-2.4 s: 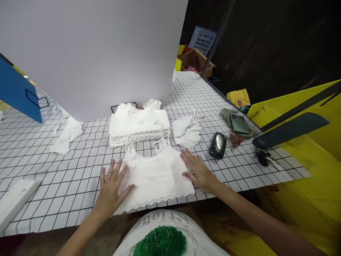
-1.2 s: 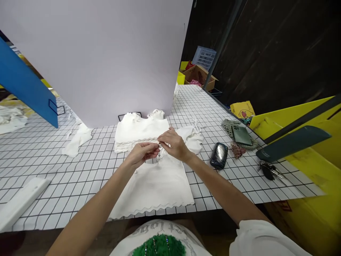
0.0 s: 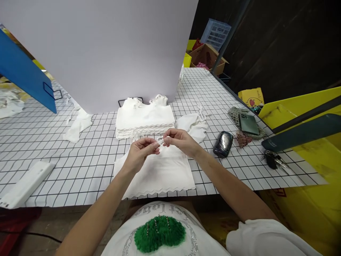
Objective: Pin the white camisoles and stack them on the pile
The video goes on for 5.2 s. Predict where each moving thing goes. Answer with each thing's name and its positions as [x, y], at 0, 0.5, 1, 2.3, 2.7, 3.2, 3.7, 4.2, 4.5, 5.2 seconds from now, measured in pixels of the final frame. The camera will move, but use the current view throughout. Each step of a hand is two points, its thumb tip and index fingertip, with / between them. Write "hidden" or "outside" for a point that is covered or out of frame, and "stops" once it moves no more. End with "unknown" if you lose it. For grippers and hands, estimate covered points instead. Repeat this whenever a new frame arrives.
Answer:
left hand: [160, 144]/[157, 144] [159, 143]/[157, 141] [151, 144]/[150, 141] [167, 142]/[164, 143] [169, 142]/[166, 143] [165, 161]/[163, 157] [166, 160]/[166, 161] stops
right hand: [162, 140]/[164, 140] [158, 144]/[160, 143] [168, 139]/[165, 139] [170, 139]/[167, 137] [166, 143]/[166, 144] [171, 146]/[172, 148] [169, 153]/[170, 158] [169, 156]/[169, 160] [170, 156]/[169, 159] [170, 156]/[172, 161]

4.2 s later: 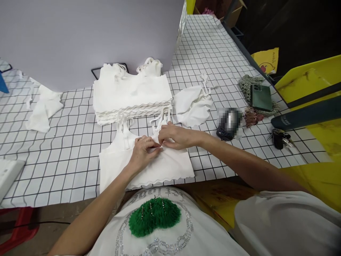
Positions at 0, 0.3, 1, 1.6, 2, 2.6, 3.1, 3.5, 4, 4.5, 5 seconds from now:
left hand: [162, 148]/[161, 150] [161, 149]/[161, 150] [162, 149]/[161, 151] [161, 148]/[156, 152] [161, 150]/[158, 152] [160, 149]/[158, 151] [161, 148]/[159, 149] [161, 148]/[159, 150] [160, 149]/[158, 151] [155, 154]/[156, 142] [114, 166]/[104, 154]
right hand: [164, 144]/[165, 148] [166, 143]/[164, 146] [165, 143]/[169, 149] [160, 143]/[160, 149] [155, 112]/[162, 119] [163, 119]/[160, 112] [159, 148]/[156, 144] [163, 135]/[164, 137] [167, 100]/[168, 109] [163, 117]/[157, 114] [190, 150]/[191, 141]

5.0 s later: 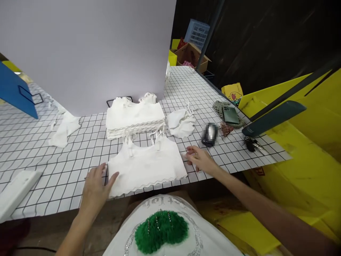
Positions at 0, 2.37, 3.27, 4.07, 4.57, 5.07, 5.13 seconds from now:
white camisole: [148, 167] [135, 109] [133, 114] stops
white camisole: [181, 123] [181, 123] [181, 117] [163, 146] [162, 150] [154, 160] [155, 159]
left hand: [121, 171]/[112, 162] [113, 108]/[113, 109] [141, 128]/[140, 122] [151, 149]/[149, 149] [155, 133]/[153, 133] [138, 137]/[136, 138] [142, 135]/[143, 139]
right hand: [182, 155]/[183, 149] [156, 107]/[155, 108] [188, 120]/[188, 124] [188, 124]/[182, 123] [159, 128]/[152, 116] [143, 150]/[149, 152] [140, 147]/[149, 148]

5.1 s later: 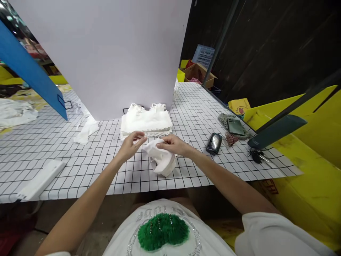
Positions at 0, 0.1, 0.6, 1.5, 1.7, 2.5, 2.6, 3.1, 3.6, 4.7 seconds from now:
white camisole: [161, 157] [163, 155] [156, 120] [151, 125] [152, 155] [157, 163] [158, 163] [162, 163] [163, 166] [163, 167]
left hand: [149, 136]/[147, 138] [153, 134]/[154, 138] [109, 85]/[110, 100] [108, 133]/[117, 133] [116, 167]/[128, 164] [135, 183]/[135, 172] [138, 185]/[138, 171] [135, 178]/[142, 169] [142, 171]/[148, 164] [140, 151]/[140, 150]
right hand: [153, 147]/[157, 150] [151, 144]/[158, 146] [197, 114]/[198, 114] [188, 128]/[188, 129] [183, 157]/[181, 162] [189, 168]/[188, 173] [192, 165]/[192, 170] [198, 170]/[196, 171] [183, 161]/[181, 156] [194, 164]/[189, 161]

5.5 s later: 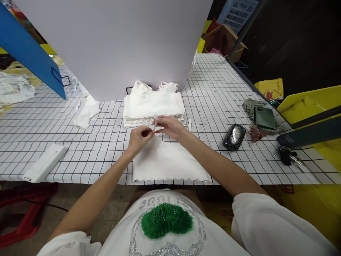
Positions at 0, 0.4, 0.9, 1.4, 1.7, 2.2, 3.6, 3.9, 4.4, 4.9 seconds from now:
left hand: [154, 133]/[153, 135] [156, 131]/[153, 133] [154, 135]/[154, 136] [151, 132]/[150, 132] [152, 126]/[157, 129] [155, 139]/[153, 139] [152, 153]/[151, 154] stops
right hand: [154, 120]/[156, 122] [157, 120]/[160, 123] [155, 117]/[156, 118] [163, 108]/[159, 106] [158, 120]/[149, 119] [152, 136]/[153, 137] [150, 150]/[151, 151] [150, 150]/[150, 152] [150, 150]/[150, 152] [154, 150]/[157, 154]

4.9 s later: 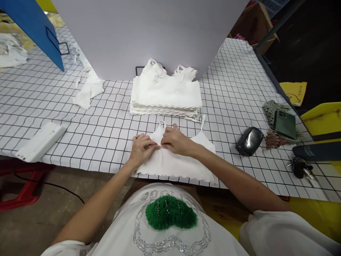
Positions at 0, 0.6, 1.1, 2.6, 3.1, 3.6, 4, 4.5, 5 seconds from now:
white camisole: [174, 159] [179, 157] [174, 157] [195, 165] [193, 166] [192, 164] [195, 165] [189, 159] [180, 158]
left hand: [159, 145]/[158, 148] [158, 143]/[155, 141] [187, 133]/[187, 129] [223, 127]/[211, 135] [219, 129]/[209, 129] [215, 131]/[205, 128] [216, 134]/[205, 132] [198, 144]/[197, 140] [188, 149]/[189, 149]
right hand: [162, 144]/[164, 148] [164, 109]/[162, 108] [199, 116]/[208, 120] [216, 125]/[216, 118] [214, 124]/[204, 121] [211, 130]/[200, 122] [213, 132]/[204, 126] [255, 110]/[255, 109] [201, 140]/[200, 144]

